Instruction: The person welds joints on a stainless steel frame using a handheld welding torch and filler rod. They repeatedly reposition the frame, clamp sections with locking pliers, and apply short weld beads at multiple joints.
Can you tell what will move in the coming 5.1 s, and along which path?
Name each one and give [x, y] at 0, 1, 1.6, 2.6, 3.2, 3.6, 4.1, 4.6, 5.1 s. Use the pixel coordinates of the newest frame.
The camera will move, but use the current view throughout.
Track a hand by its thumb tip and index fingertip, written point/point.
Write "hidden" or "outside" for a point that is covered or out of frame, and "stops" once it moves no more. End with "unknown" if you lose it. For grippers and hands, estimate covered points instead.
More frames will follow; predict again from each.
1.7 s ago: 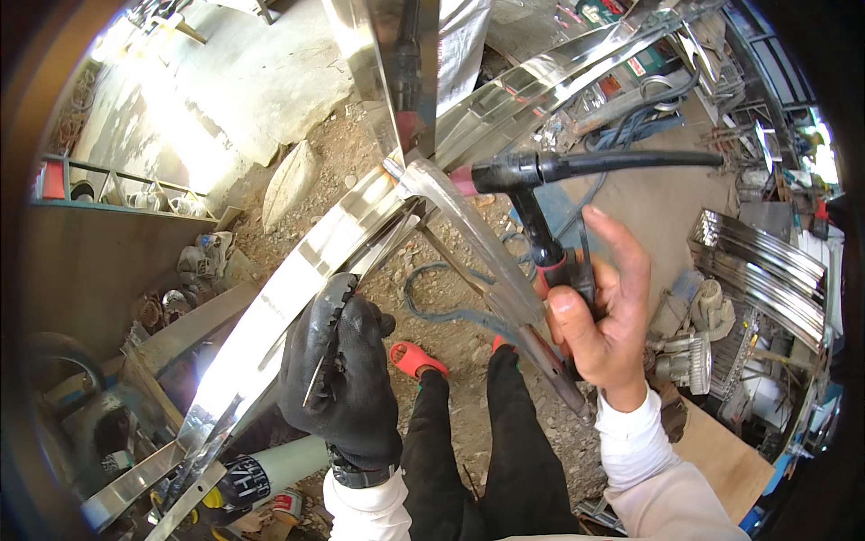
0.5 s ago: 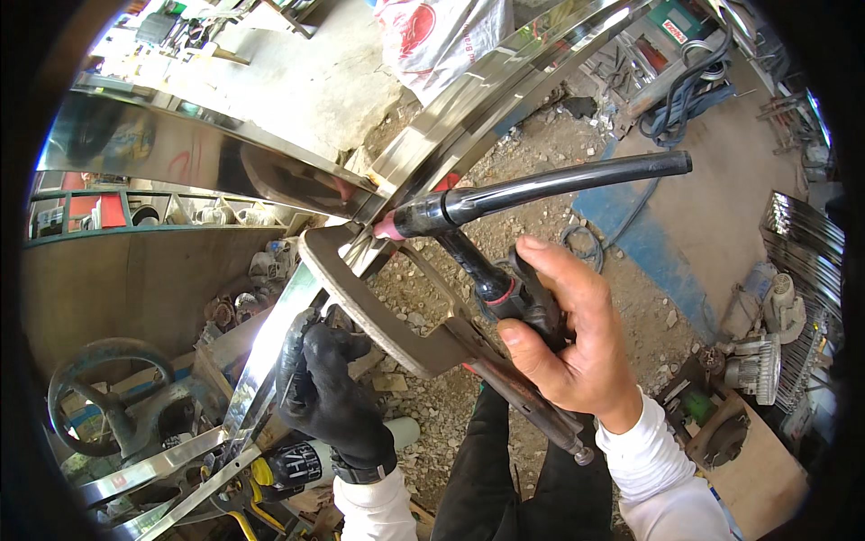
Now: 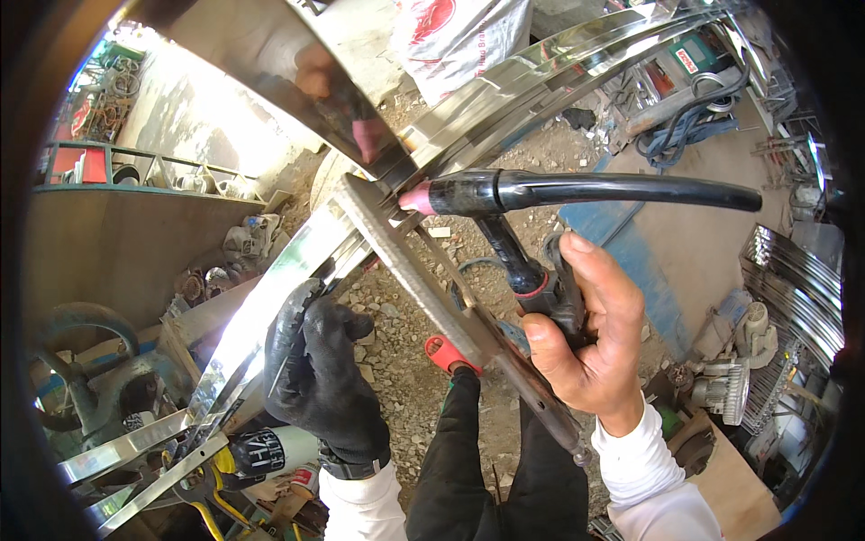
black and red TIG welding torch: [519, 266] [537, 262] [543, 273] [537, 266] [537, 270] [535, 270] [529, 272] [612, 282] [629, 282]
thin metal filler rod: [314, 300] [334, 295] [308, 333] [328, 297] [309, 342] [333, 296] [326, 306] [224, 341] [256, 283]
left hand: [313, 311]/[306, 286] [330, 310]/[315, 286] [320, 312]/[308, 282] [331, 313]/[322, 283] [322, 310]/[308, 280] [334, 311]/[321, 281] [324, 313]/[316, 278] [216, 356]/[215, 316] [274, 271]/[276, 237]
right hand: [522, 328]/[571, 243] [536, 335]/[586, 249] [525, 331]/[568, 260] [529, 332]/[584, 254] [527, 331]/[569, 255] [529, 334]/[583, 254] [527, 330]/[579, 252] [610, 331]/[624, 277] [630, 327]/[636, 269]

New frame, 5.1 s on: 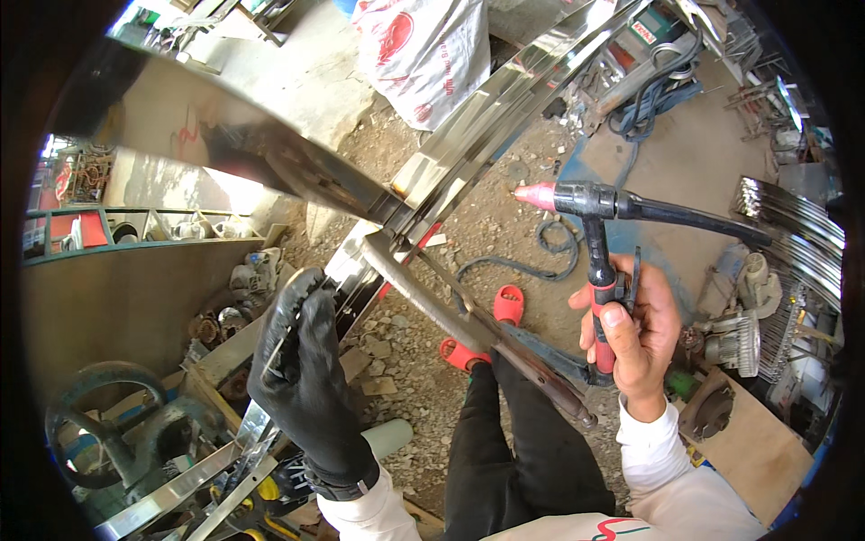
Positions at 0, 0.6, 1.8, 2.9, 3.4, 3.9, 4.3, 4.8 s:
black and red TIG welding torch: [600, 268] [544, 234] [511, 235] [522, 223] [518, 226] [512, 230] [513, 228] [525, 214]
thin metal filler rod: [297, 319] [309, 322] [324, 309] [333, 288] stops
left hand: [312, 307]/[306, 280] [324, 311]/[316, 289] [334, 312]/[326, 291] [331, 300]/[326, 281] stops
right hand: [605, 306]/[606, 256] [563, 279]/[572, 205] [543, 296]/[539, 182] [552, 275]/[558, 163] [550, 282]/[551, 170] [540, 290]/[540, 179] [541, 289]/[545, 176] [554, 257]/[568, 157]

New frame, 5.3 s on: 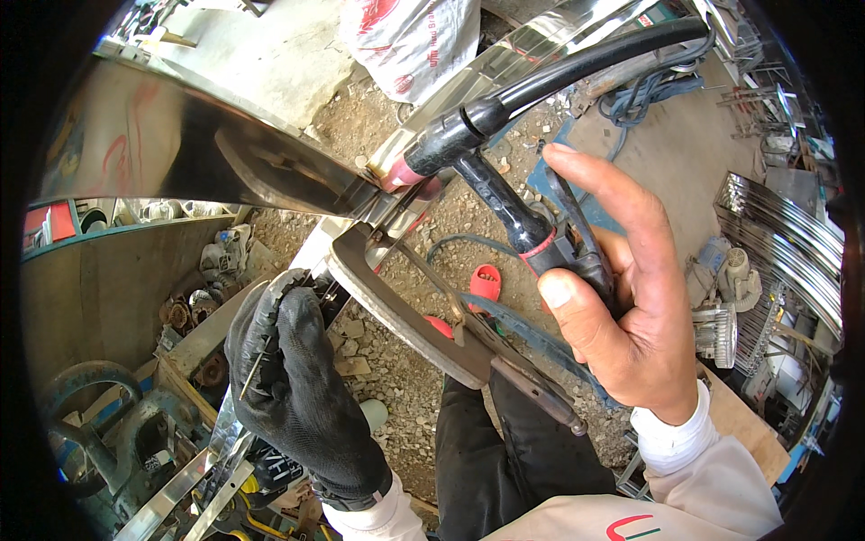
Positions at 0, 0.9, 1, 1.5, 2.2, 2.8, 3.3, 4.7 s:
black and red TIG welding torch: [524, 226] [521, 234] [522, 233] [517, 233] [546, 226] [506, 253] [493, 267] [489, 293]
thin metal filler rod: [292, 298] [292, 296] [293, 296] [292, 294] [298, 291] [280, 306] [280, 309] [267, 321]
left hand: [294, 306]/[287, 281] [293, 306]/[285, 282] [292, 304]/[286, 281] [292, 305]/[287, 283] [283, 316]/[287, 296] [269, 322]/[278, 300] [268, 325]/[278, 306] [263, 348]/[251, 327]
right hand: [555, 284]/[569, 151] [554, 295]/[570, 162] [554, 296]/[569, 163] [548, 299]/[552, 175] [562, 287]/[589, 170] [531, 319]/[551, 206] [506, 331]/[529, 221] [499, 342]/[490, 259]

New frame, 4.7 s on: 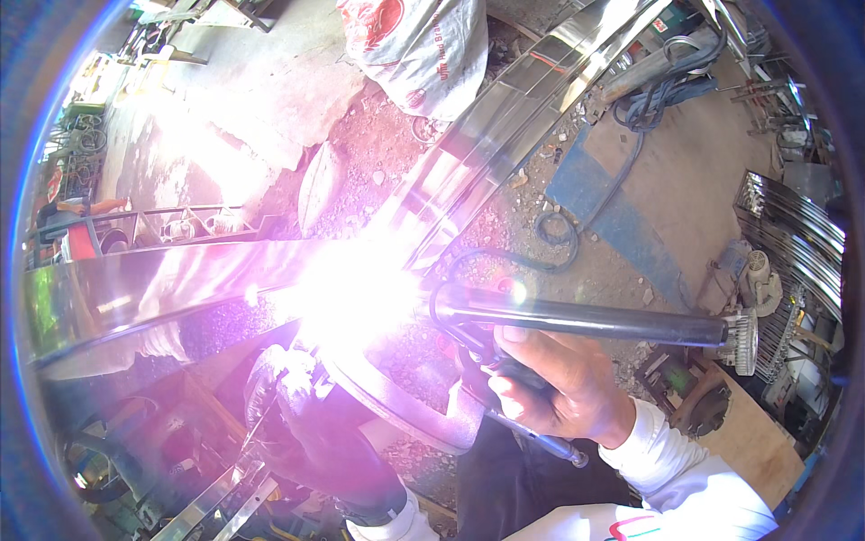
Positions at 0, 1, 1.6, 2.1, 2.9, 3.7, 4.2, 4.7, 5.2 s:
black and red TIG welding torch: [487, 352] [519, 334] [639, 324] [658, 333] [658, 280] [667, 321] [703, 510] outside outside
thin metal filler rod: [286, 362] [293, 363] [266, 327] [286, 332] [303, 333] [338, 471] hidden hidden hidden
left hand: [284, 389]/[273, 367] [283, 386]/[277, 359] [306, 337]/[311, 322] [280, 308]/[289, 310] [288, 354]/[281, 355] [300, 454]/[313, 447] [708, 485]/[706, 477] [710, 538]/[712, 531] [730, 525]/[735, 517]
right hand: [498, 391]/[484, 327] [520, 382]/[541, 304] [632, 372]/[680, 298] [650, 374]/[695, 299] [662, 309]/[690, 244] [658, 348]/[656, 333] [677, 532]/[671, 525] outside outside

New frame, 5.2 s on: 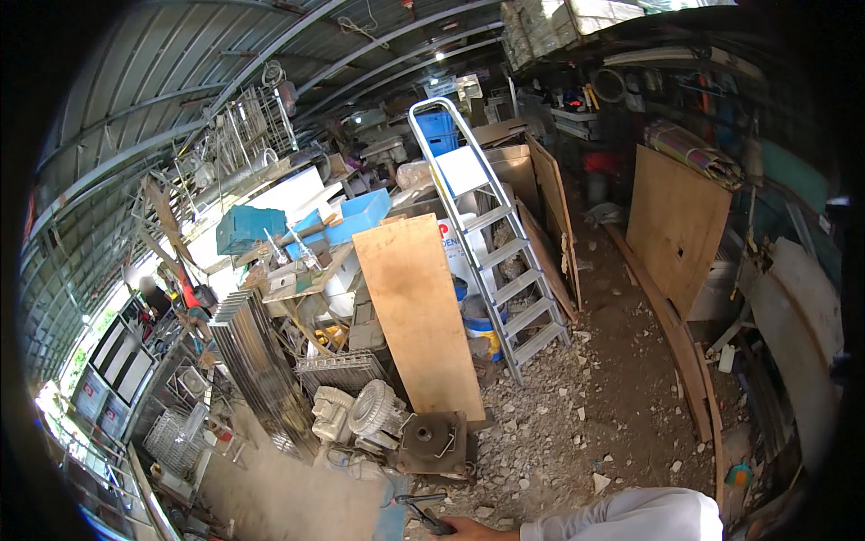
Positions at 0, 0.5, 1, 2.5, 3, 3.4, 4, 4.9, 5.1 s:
black and red TIG welding torch: [431, 518] [428, 501] [425, 483] outside outside outside outside outside outside
left hand: outside outside/[361, 540] outside outside unknown
right hand: [433, 540]/[438, 540] [433, 523]/[434, 523] [432, 503]/[440, 508] outside outside outside outside outside outside

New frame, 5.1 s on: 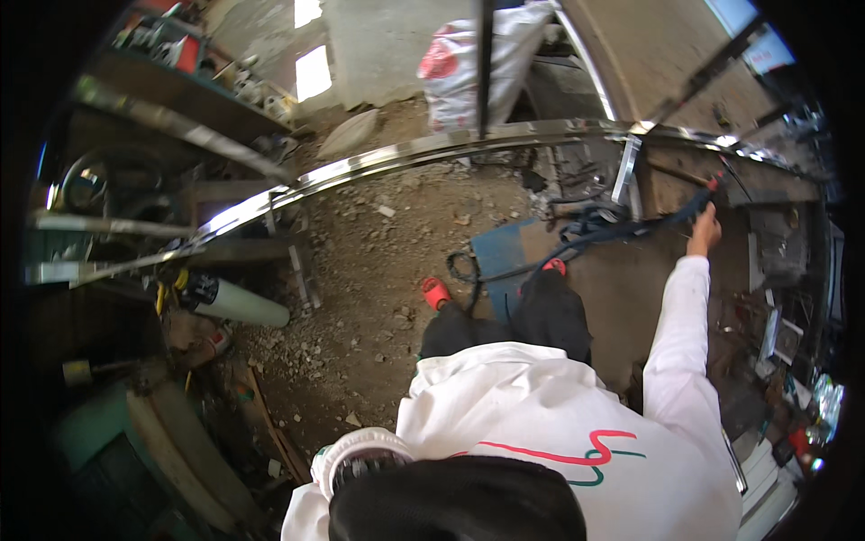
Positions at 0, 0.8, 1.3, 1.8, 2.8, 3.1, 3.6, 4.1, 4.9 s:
locking C-clamp pliers: [292, 252] [306, 246] [312, 240] [286, 253] [483, 215] [509, 210] [511, 203] [524, 204] [462, 200]
left hand: [433, 453]/[527, 421] [308, 272]/[318, 281] [333, 302]/[335, 303] [317, 288]/[325, 277] [498, 279]/[498, 253] [526, 248]/[521, 225] [531, 232]/[523, 214] [544, 224]/[536, 211] [480, 229]/[477, 215]
right hand: [711, 208]/[707, 220] [369, 293]/[381, 288] [306, 298]/[325, 295] [291, 308]/[306, 304] [469, 311]/[485, 269] [502, 278]/[505, 244] [511, 268]/[516, 233] [538, 261]/[535, 240] [474, 267]/[484, 244]

